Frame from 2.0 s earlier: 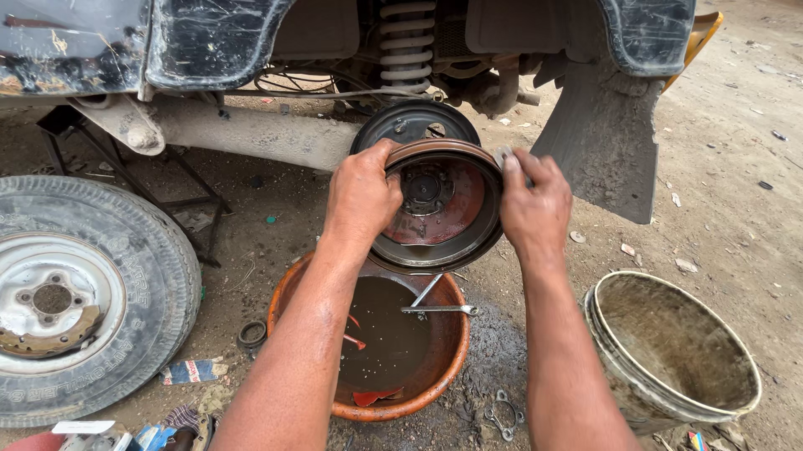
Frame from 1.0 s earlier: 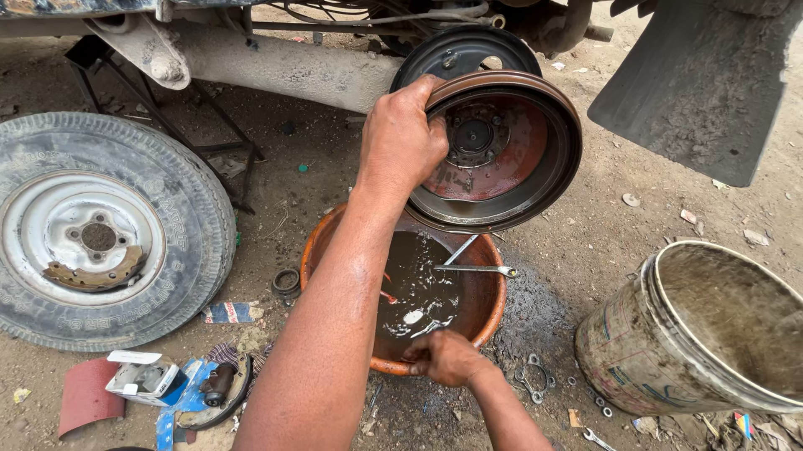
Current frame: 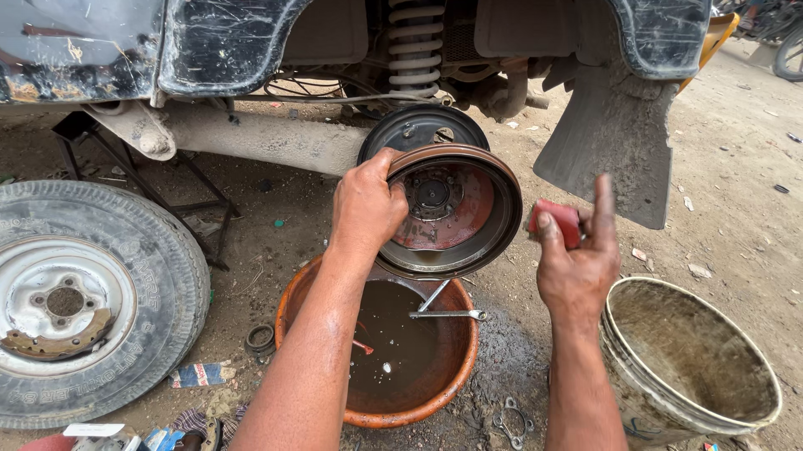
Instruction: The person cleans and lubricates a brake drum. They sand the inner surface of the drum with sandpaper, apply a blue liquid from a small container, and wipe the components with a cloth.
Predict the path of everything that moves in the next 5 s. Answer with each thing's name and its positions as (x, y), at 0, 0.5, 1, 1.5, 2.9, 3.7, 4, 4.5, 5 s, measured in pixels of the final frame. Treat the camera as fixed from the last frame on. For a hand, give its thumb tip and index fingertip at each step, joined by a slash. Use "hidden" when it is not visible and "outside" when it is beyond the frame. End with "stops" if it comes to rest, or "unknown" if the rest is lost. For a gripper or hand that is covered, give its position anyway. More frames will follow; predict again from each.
folded red sandpaper piece: (556, 223) (518, 174) (510, 166) (502, 161) (519, 176) (524, 188) (454, 143) (445, 148) (465, 150)
left hand: (397, 185)/(400, 157) (393, 185)/(397, 156) (394, 184)/(401, 155) (392, 186)/(400, 154) (395, 188)/(389, 161) (386, 197)/(372, 170) (416, 165)/(428, 136) (396, 164)/(411, 135) (384, 180)/(390, 141)
right hand: (546, 221)/(558, 201) (511, 174)/(505, 170) (500, 173)/(494, 166) (497, 172)/(491, 165) (505, 182)/(502, 173) (517, 184)/(517, 177) (469, 154)/(461, 141) (471, 152)/(457, 138) (476, 152)/(471, 139)

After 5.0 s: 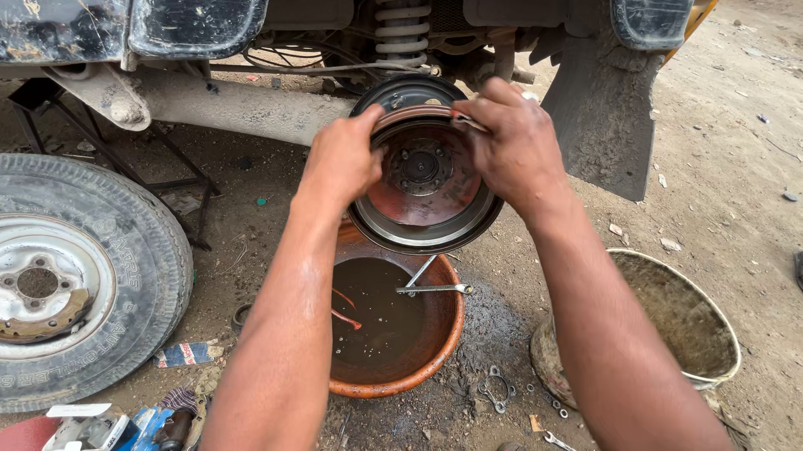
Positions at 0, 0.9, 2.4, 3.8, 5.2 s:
rusty metal brake drum: (424, 180) (438, 192) (429, 183) (431, 177) (422, 183)
folded red sandpaper piece: (463, 119) (516, 157) (502, 139) (443, 100) (408, 136)
left hand: (376, 154)/(382, 114) (391, 169)/(380, 141) (372, 170)/(368, 138) (381, 146)/(390, 101) (376, 153)/(390, 121)
right hand: (471, 124)/(466, 112) (498, 157)/(495, 146) (489, 144)/(487, 138) (452, 107)/(445, 94) (436, 138)/(416, 117)

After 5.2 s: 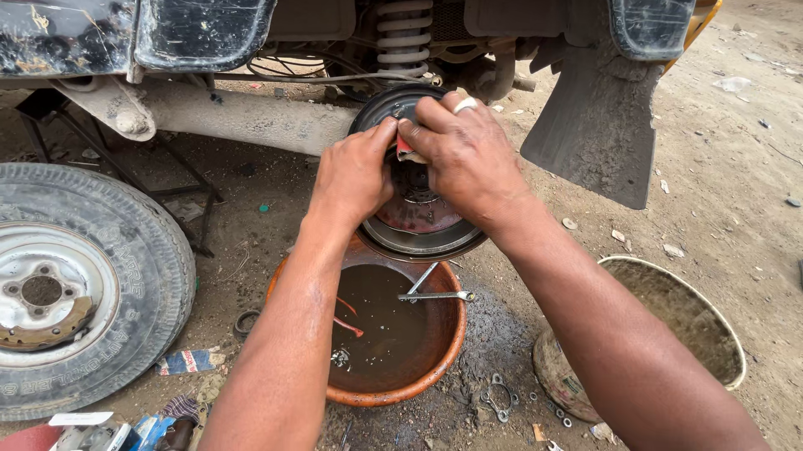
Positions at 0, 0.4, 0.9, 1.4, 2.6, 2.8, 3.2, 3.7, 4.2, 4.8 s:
rusty metal brake drum: (422, 194) (435, 203) (429, 198) (431, 201) (441, 199) (427, 202) (428, 199) (433, 201) stops
folded red sandpaper piece: (408, 149) (518, 203) (438, 143) (466, 143) (513, 164) (459, 152) (504, 162) (494, 153) (472, 158) (428, 159)
left hand: (378, 166)/(390, 135) (398, 171)/(397, 142) (401, 167)/(408, 132) (400, 171)/(407, 139) (400, 170)/(408, 141) (398, 167)/(407, 139) (396, 166)/(403, 142) (399, 167)/(409, 134) stops
right hand: (434, 151)/(416, 131) (504, 209)/(513, 189) (445, 150)/(457, 130) (468, 140)/(475, 141) (501, 162)/(498, 154) (466, 152)/(461, 144) (495, 165)/(492, 159) (484, 159)/(482, 157) (470, 155)/(471, 152) (441, 158)/(437, 151)

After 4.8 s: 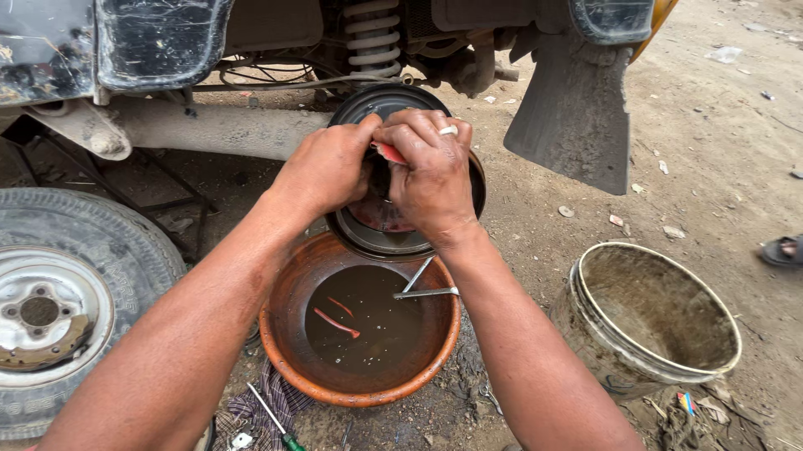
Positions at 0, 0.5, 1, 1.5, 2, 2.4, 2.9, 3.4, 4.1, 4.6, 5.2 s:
rusty metal brake drum: (405, 198) (394, 203) (398, 198) (409, 195) (419, 189) (402, 196) (390, 195) (394, 198) stops
folded red sandpaper piece: (389, 153) (397, 147) (402, 140) (444, 144) (485, 148) (448, 141) (390, 127) (378, 131) (380, 136) (375, 146) (386, 142)
left hand: (364, 164)/(372, 132) (364, 163)/(375, 127) (368, 160)/(377, 126) (360, 166)/(372, 127) (369, 168)/(369, 144) (367, 163)/(375, 131) (352, 159)/(365, 114) (346, 174)/(352, 132) (354, 172)/(361, 125) stops
right hand: (402, 150)/(396, 144) (409, 140)/(402, 136) (415, 138)/(407, 133) (634, 126)/(630, 127) (481, 155)/(478, 146) (441, 139)/(433, 133) (406, 128)/(391, 120) (393, 126)/(381, 121) (399, 132)/(388, 126) (398, 137)/(388, 128) (408, 140)/(393, 130)

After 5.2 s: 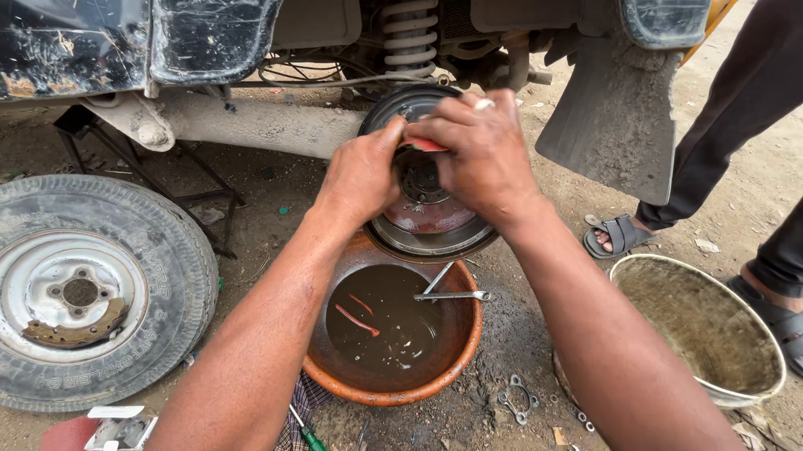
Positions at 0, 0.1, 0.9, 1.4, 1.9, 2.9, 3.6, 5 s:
rusty metal brake drum: (434, 198) (435, 190) (440, 193) (457, 191) (449, 190) (428, 191) (441, 193) (435, 195)
folded red sandpaper piece: (425, 144) (509, 146) (507, 153) (542, 191) (547, 194) (464, 124) (532, 168) (400, 156)
left hand: (391, 168)/(402, 129) (388, 164)/(403, 129) (389, 161)/(405, 130) (399, 177)/(396, 134) (400, 169)/(388, 135) (389, 152)/(395, 117) (404, 157)/(390, 131) (388, 172)/(388, 143)
right hand: (447, 143)/(433, 133) (489, 146)/(484, 138) (493, 158)/(494, 149) (528, 180)/(533, 170) (525, 179)/(528, 171) (464, 133)/(456, 121) (510, 160)/(512, 152) (431, 143)/(410, 131)

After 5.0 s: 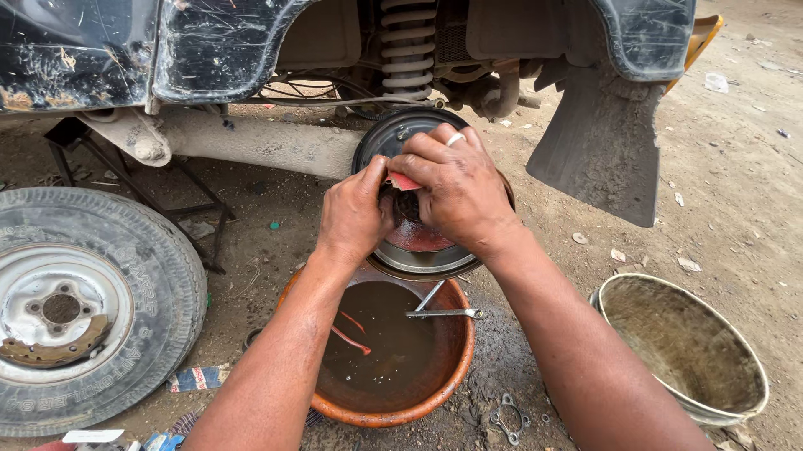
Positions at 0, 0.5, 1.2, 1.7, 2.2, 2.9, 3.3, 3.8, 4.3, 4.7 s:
folded red sandpaper piece: (403, 182) (409, 181) (379, 219) (369, 225) (383, 217) hidden hidden hidden hidden hidden
left hand: (388, 195)/(389, 168) (390, 193)/(389, 165) (346, 148)/(394, 175) (354, 151)/(393, 167) (368, 165)/(391, 187) (400, 187)/(407, 162) (400, 192)/(406, 164) (364, 245)/(368, 227) (425, 178)/(421, 136) (402, 194)/(362, 147)
right hand: (433, 171)/(414, 158) (430, 175)/(416, 166) (399, 206)/(391, 201) (398, 223)/(387, 223) (372, 210)/(380, 183) (442, 179)/(442, 163) (444, 173)/(442, 162) (485, 181)/(489, 170) (497, 186)/(498, 181) (453, 161)/(454, 151)

